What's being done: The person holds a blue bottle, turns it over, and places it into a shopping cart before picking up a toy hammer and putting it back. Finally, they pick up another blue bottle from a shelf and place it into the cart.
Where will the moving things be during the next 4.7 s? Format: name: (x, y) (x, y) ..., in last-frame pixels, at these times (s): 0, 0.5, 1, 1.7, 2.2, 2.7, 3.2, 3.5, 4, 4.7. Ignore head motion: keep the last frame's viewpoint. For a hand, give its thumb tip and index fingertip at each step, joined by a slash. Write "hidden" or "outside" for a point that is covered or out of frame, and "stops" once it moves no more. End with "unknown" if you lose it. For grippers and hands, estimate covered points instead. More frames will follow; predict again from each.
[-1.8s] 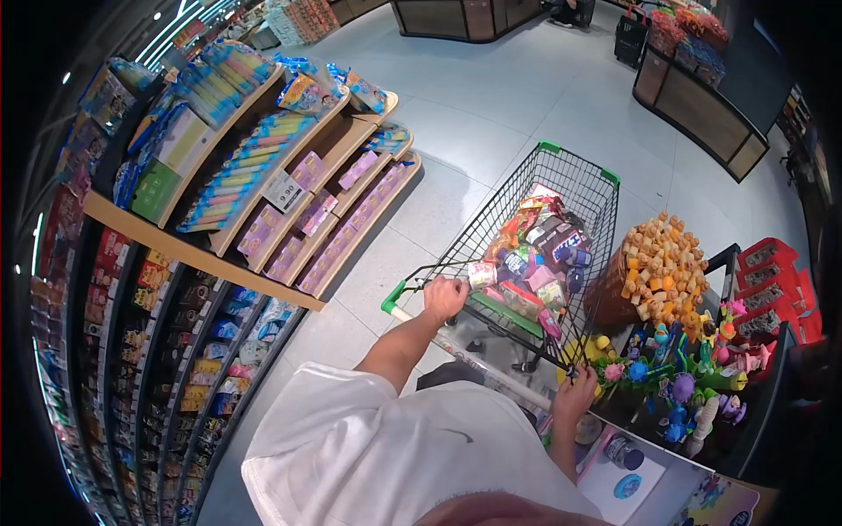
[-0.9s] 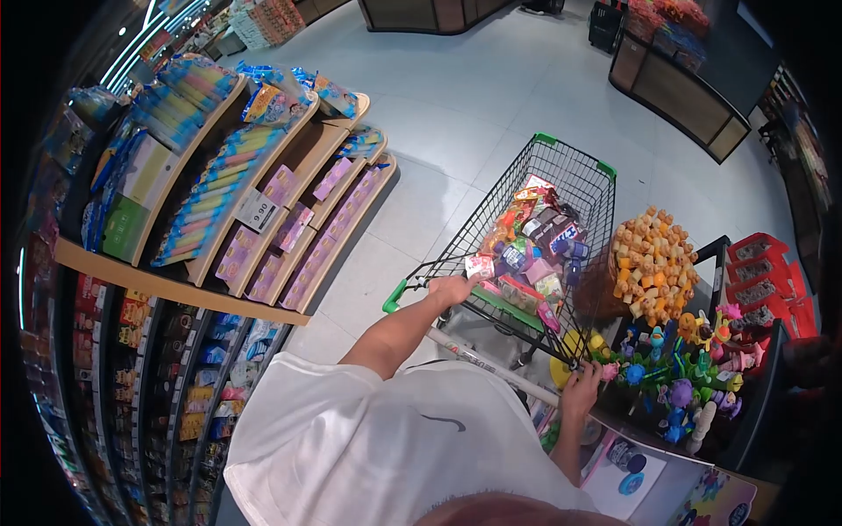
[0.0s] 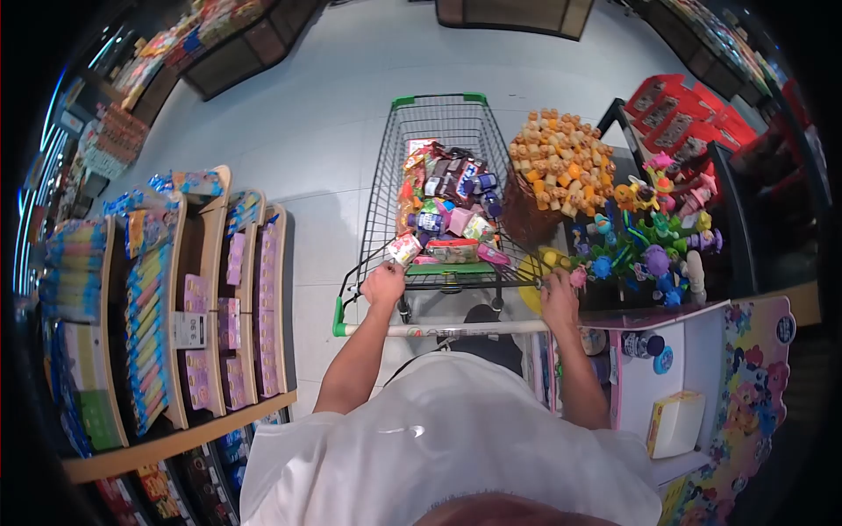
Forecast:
black wire shopping cart with green trim: (442, 214) (467, 214) (448, 207) (448, 209) (455, 207) (462, 204) (478, 229) (490, 274) (493, 343) (500, 367)
left hand: (395, 266)/(390, 270) (400, 263)/(395, 263) (400, 260)/(396, 262) (409, 272)/(400, 268) (450, 259)/(448, 243) (449, 270)/(450, 257) (450, 276)/(445, 266) (440, 293)/(432, 287) (436, 357)/(423, 354) (444, 380)/(428, 371)
right hand: (544, 290)/(546, 278) (548, 289)/(550, 278) (548, 284)/(549, 272) (540, 291)/(546, 274) (518, 296)/(522, 280) (519, 297)/(521, 285) (522, 321)/(525, 308) (517, 344)/(521, 327) (501, 406)/(505, 398) (499, 426)/(503, 426)

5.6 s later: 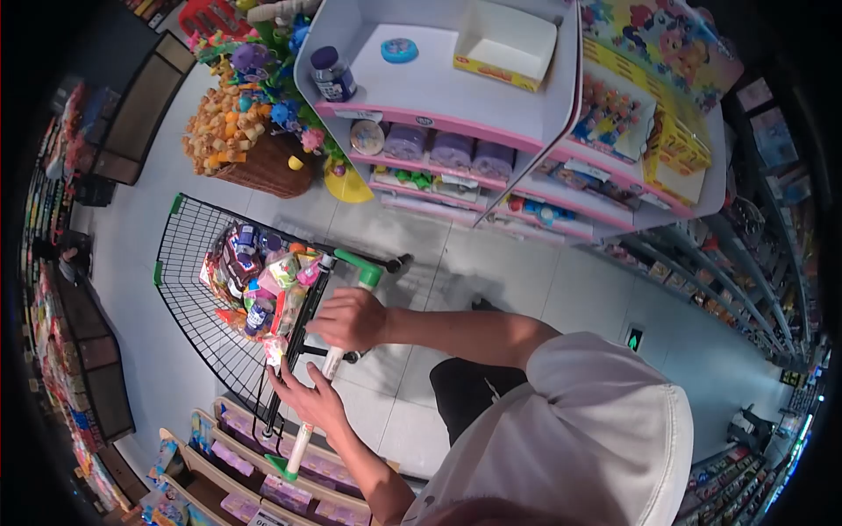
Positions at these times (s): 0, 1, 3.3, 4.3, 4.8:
black wire shopping cart with green trim: (250, 296) (332, 308) hidden (328, 291) (309, 268)
right hand: (328, 335)/(319, 329) (435, 247)/(431, 245) unknown

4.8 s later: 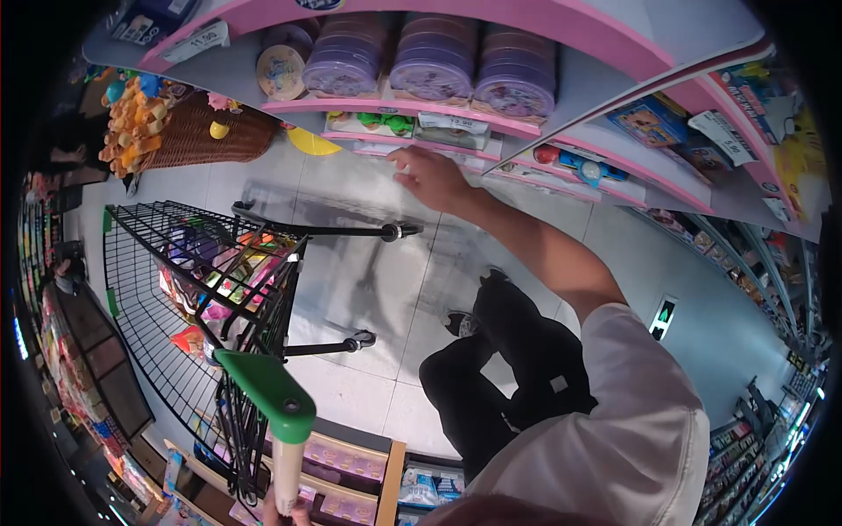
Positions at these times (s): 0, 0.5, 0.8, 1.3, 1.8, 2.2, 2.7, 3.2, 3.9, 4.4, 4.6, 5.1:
black wire shopping cart with green trim: (210, 309) (230, 327) (224, 367) (230, 496) (309, 496) (352, 503) (411, 513) (509, 510) (615, 487) (651, 483) (651, 477) (663, 461)
left hand: (288, 504)/(269, 487) (373, 524)/(362, 494) outside/(388, 483) outside (427, 498)/(391, 469) (481, 483)/(456, 460) (532, 494)/(515, 472) (580, 473)/(556, 460) (629, 457)/(605, 449) (644, 460)/(624, 452) (642, 453)/(622, 445) (663, 445)/(640, 443)
right hand: (400, 177)/(393, 160) (357, 369)/(327, 318) (450, 457)/(416, 331) (599, 382)/(544, 328) (670, 415)/(644, 412) (680, 449)/(692, 406) (700, 428)/(710, 390) (724, 407)/(732, 373) (744, 400)/(749, 376) (743, 409)/(747, 389) (744, 406)/(746, 388) (744, 395)/(747, 377)

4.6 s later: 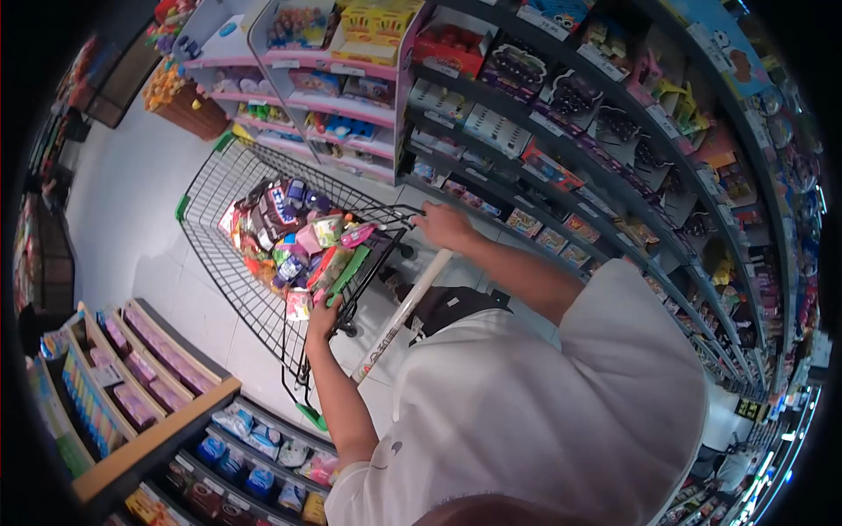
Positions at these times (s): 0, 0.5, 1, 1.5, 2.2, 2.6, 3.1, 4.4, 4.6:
black wire shopping cart with green trim: (296, 247) (328, 267) (333, 263) (331, 258) (322, 250) (320, 248) (300, 252) (240, 203) (231, 198)
blue bottle with purple cap: (288, 271) (288, 271) (323, 287) (334, 283) (338, 278) (336, 281) (323, 302) (254, 262) (248, 258)
left hand: (340, 296)/(332, 295) (373, 310)/(355, 307) (352, 296)/(332, 292) (334, 301)/(318, 286) (343, 291)/(322, 275) (352, 286)/(321, 291) (331, 298)/(295, 306) (250, 255)/(231, 270) (241, 250)/(224, 267)
right hand: (416, 219)/(428, 214) (451, 240)/(460, 230) (472, 246)/(475, 235) (481, 248)/(485, 235) (478, 241)/(482, 228) (467, 220)/(468, 207) (438, 211)/(435, 198) (356, 176)/(352, 163) (343, 170)/(340, 158)

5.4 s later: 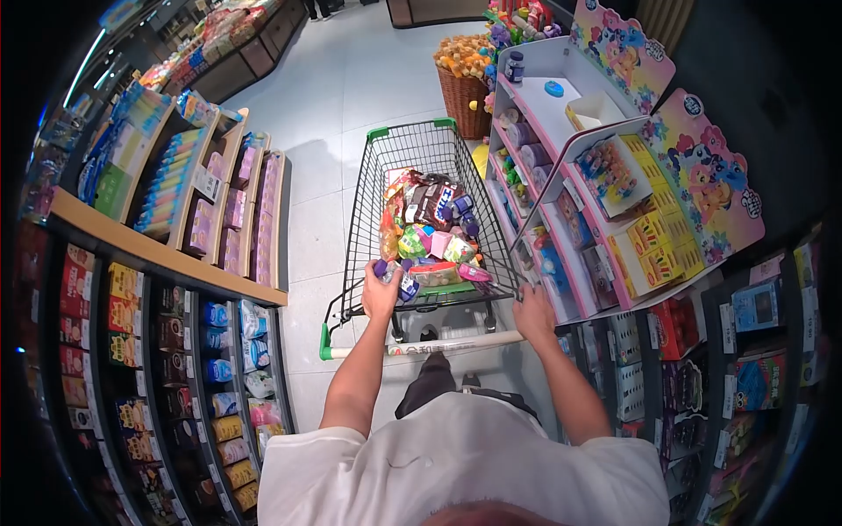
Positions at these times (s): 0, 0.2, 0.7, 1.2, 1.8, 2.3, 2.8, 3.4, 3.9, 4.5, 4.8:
black wire shopping cart with green trim: (424, 233) (422, 228) (417, 219) (413, 213) (409, 207) (399, 196) (393, 182) (386, 156) stops
blue bottle with purple cap: (397, 279) (395, 273) (395, 260) (389, 248) (387, 230) (389, 202) (365, 186) (387, 172) (402, 160) (398, 160) (394, 158)
left hand: (401, 270)/(376, 262) (399, 264)/(375, 257) (398, 251)/(375, 242) (393, 243)/(371, 233) (392, 225)/(372, 215) (382, 197)/(377, 190) (350, 178)/(357, 173) (384, 177)/(384, 164) (396, 167)/(393, 148) (396, 181)/(386, 154) (391, 182)/(383, 155)
right hand: (517, 302)/(524, 291) (517, 295)/(523, 283) (513, 278)/(517, 266) (505, 267)/(510, 254) (496, 252)/(503, 241) (498, 234)/(494, 227) (478, 215)/(478, 204) (391, 189)/(407, 165) (394, 175)/(413, 157) (390, 164)/(414, 153) (393, 155)/(416, 139)

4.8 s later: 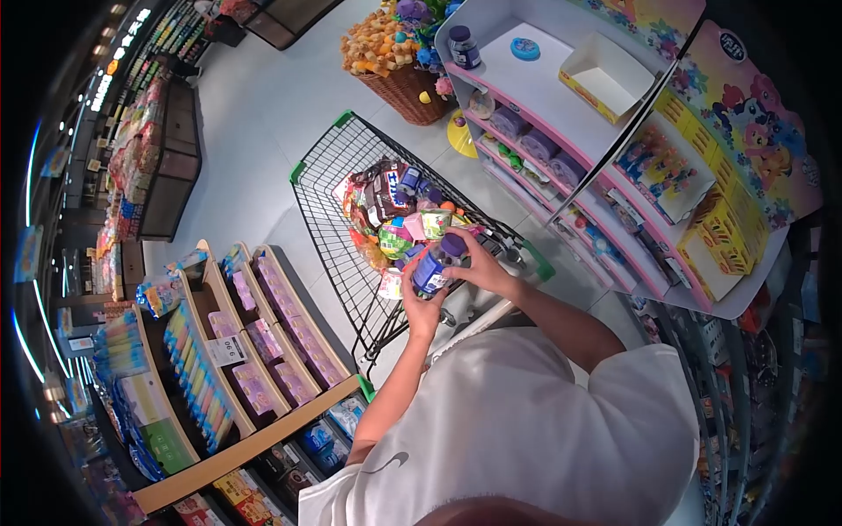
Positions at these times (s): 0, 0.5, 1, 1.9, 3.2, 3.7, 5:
left hand: (446, 289)/(415, 263) (414, 277)/(414, 268) (425, 282)/(416, 264) (424, 282)/(412, 272) (412, 268)/(417, 265) (412, 273)/(413, 259) (413, 277)/(410, 262)
right hand: (444, 276)/(448, 231) (447, 263)/(446, 237) (457, 248)/(460, 242) (450, 254)/(456, 243) (458, 283)/(460, 255) (457, 287)/(459, 257) (458, 280)/(460, 252)

